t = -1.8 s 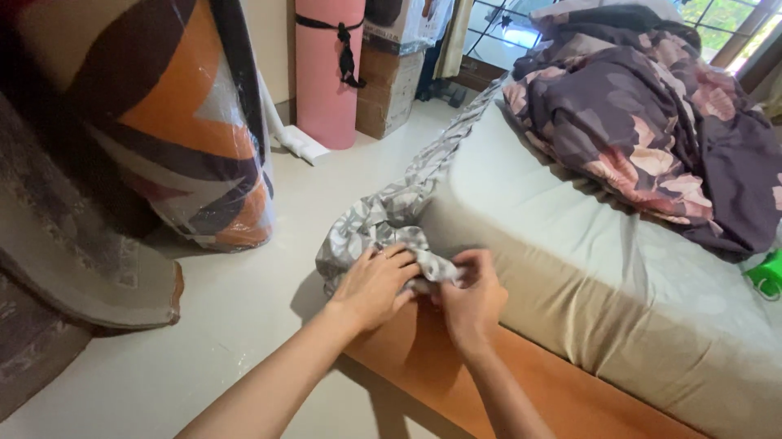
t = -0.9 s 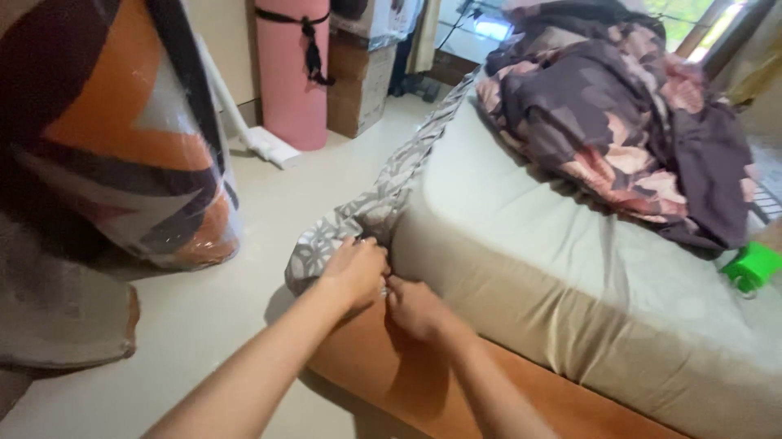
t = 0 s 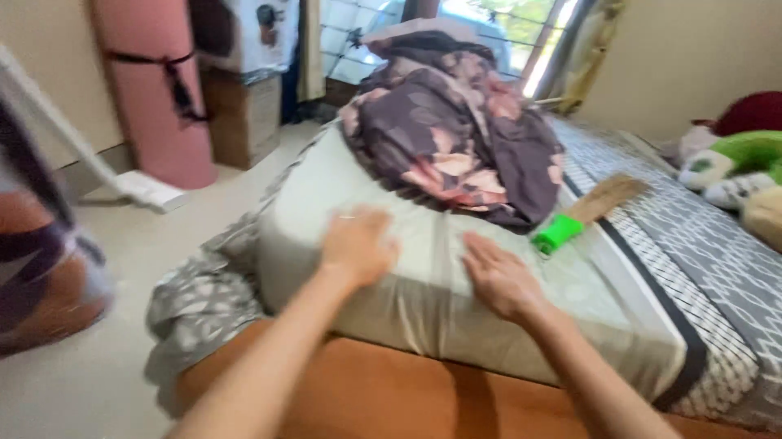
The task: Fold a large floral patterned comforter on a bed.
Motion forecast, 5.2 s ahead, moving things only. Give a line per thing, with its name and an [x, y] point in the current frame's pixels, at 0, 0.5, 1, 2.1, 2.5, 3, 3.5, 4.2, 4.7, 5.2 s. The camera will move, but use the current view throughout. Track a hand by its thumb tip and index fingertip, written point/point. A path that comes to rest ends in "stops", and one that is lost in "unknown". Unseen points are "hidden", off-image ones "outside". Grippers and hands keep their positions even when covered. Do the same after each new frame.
purple floral comforter: [450, 132] [450, 132] [472, 137] [484, 149] [474, 151] [503, 144] [546, 122] [502, 146] [519, 117] [495, 136]
stick broom with green handle: [586, 211] [586, 211] [582, 209] [598, 199] stops
left hand: [385, 232]/[380, 212] [430, 220]/[414, 195] [454, 226]/[471, 185] [479, 193]/[461, 181] [458, 217]/[449, 213] [478, 165]/[482, 194] [521, 109]/[470, 111] [492, 97]/[484, 108] [533, 86]/[537, 96] [403, 127]/[390, 140]
right hand: [479, 253]/[481, 231] [486, 234]/[497, 217] [513, 242]/[537, 228] [542, 159]/[557, 141] [485, 168]/[495, 148] [532, 169]/[522, 175] [611, 107]/[609, 130] [600, 69]/[586, 102] [594, 106]/[597, 118] [564, 78]/[551, 89]

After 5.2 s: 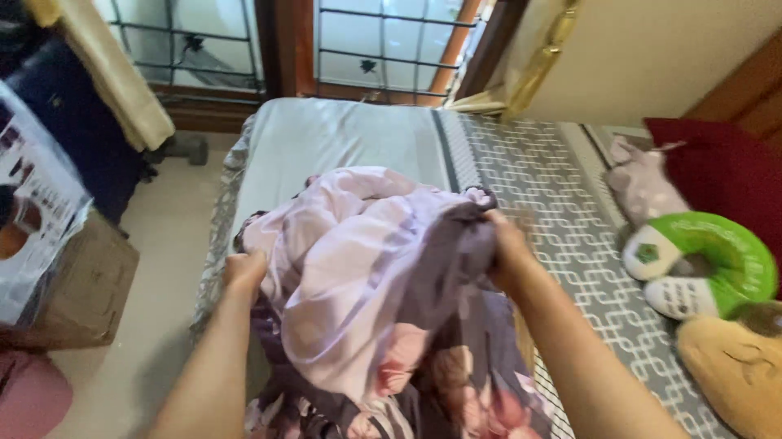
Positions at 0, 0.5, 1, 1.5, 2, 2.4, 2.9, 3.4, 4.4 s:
purple floral comforter: [385, 305] [378, 300] [375, 302] [464, 321] [594, 301] [659, 390] outside outside hidden
left hand: [264, 250]/[254, 260] [263, 242]/[255, 254] [240, 184]/[276, 192] [620, 149]/[608, 98] outside outside/[777, 187] outside unknown
right hand: [484, 213]/[468, 214] [375, 244]/[376, 243] [398, 258]/[368, 271] outside/[559, 38] outside outside outside unknown

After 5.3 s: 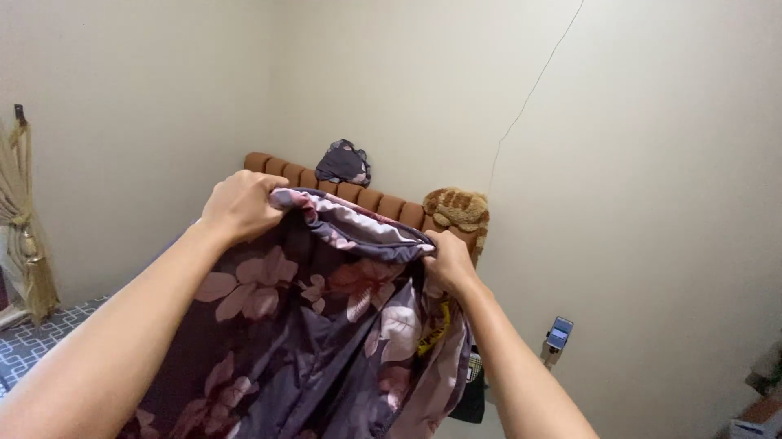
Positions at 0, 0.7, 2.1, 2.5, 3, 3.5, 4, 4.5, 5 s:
purple floral comforter: [324, 329] [376, 342] [66, 426] outside outside outside outside outside outside
left hand: [293, 200]/[283, 193] [389, 256]/[385, 242] [80, 243]/[80, 224] outside outside outside outside unknown
right hand: [428, 258]/[424, 246] [420, 273]/[413, 264] [134, 244]/[142, 208] [92, 215]/[80, 206] [125, 273]/[133, 255] [134, 339]/[150, 342] [100, 292]/[92, 298] outside [37, 198]/[24, 195]

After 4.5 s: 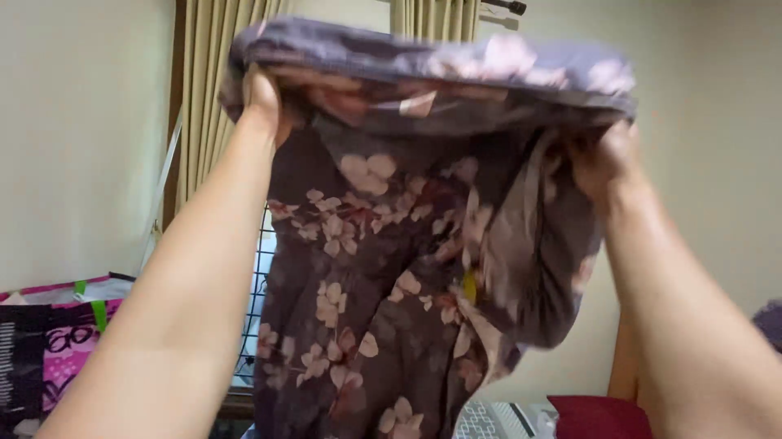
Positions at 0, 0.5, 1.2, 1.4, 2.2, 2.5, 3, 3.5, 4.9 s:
purple floral comforter: [403, 219] [365, 364] outside outside outside outside outside outside outside
left hand: [249, 57]/[281, 48] [157, 184]/[160, 181] [158, 411]/[150, 415] [198, 374]/[197, 368] [232, 430]/[214, 415] outside outside outside outside
right hand: [596, 94]/[585, 85] [564, 247]/[554, 243] outside [476, 399]/[478, 398] [377, 411]/[378, 379] outside/[350, 435] outside outside [515, 388]/[517, 368]

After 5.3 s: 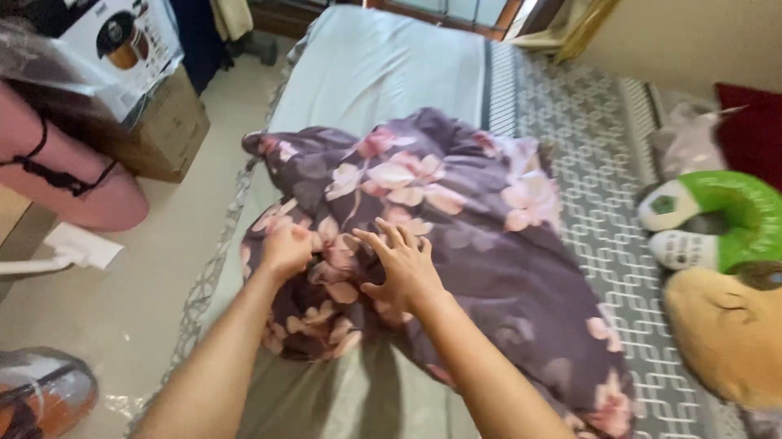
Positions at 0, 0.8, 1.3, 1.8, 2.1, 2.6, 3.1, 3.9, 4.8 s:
purple floral comforter: [428, 250] [394, 234] [401, 254] [404, 249] [403, 256] [381, 281] [412, 272] [403, 208] [411, 213]
left hand: [313, 237]/[312, 244] [322, 179]/[307, 188] [412, 345]/[405, 313] [282, 308]/[307, 310] [244, 278]/[260, 278] [228, 280]/[243, 271] [320, 227]/[339, 231] [257, 4]/[284, 7] outside
right hand: [371, 290]/[364, 231] [478, 177]/[489, 195] [478, 130]/[459, 144] [327, 245]/[330, 252] [336, 236]/[338, 240] [373, 160]/[384, 165] [307, 296]/[293, 245] [695, 267]/[755, 235] [706, 184]/[715, 164]

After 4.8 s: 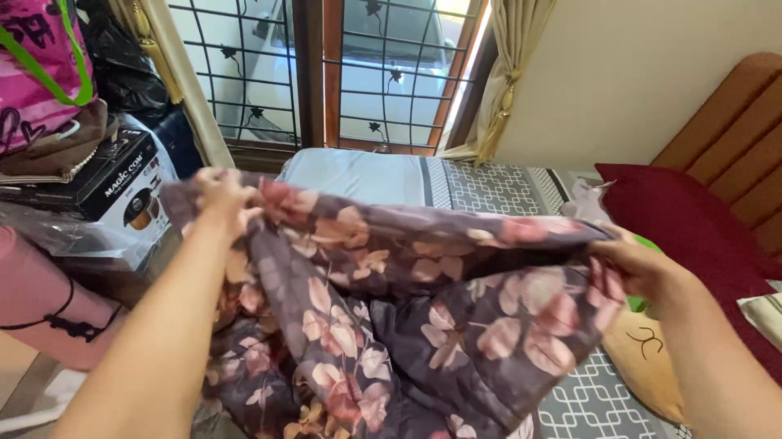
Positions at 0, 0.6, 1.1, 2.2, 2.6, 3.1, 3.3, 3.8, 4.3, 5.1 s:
purple floral comforter: [397, 311] [393, 313] [413, 333] [425, 363] [406, 358] [384, 343] [371, 338] [351, 377] [361, 383] [416, 378]
left hand: [236, 173]/[229, 168] [494, 294]/[492, 278] [459, 233]/[476, 211] [462, 357]/[462, 341] [286, 413]/[273, 390] [236, 434]/[199, 425] outside [195, 420]/[192, 411] [276, 332]/[267, 328] [365, 176]/[385, 189]
right hand: [592, 251]/[594, 235] [535, 202]/[528, 181] [531, 258]/[512, 185] [611, 305]/[600, 273] [398, 435]/[363, 373] outside/[297, 395] [338, 418]/[295, 390] [355, 320]/[361, 320] [274, 360]/[272, 353] [465, 320]/[495, 293]

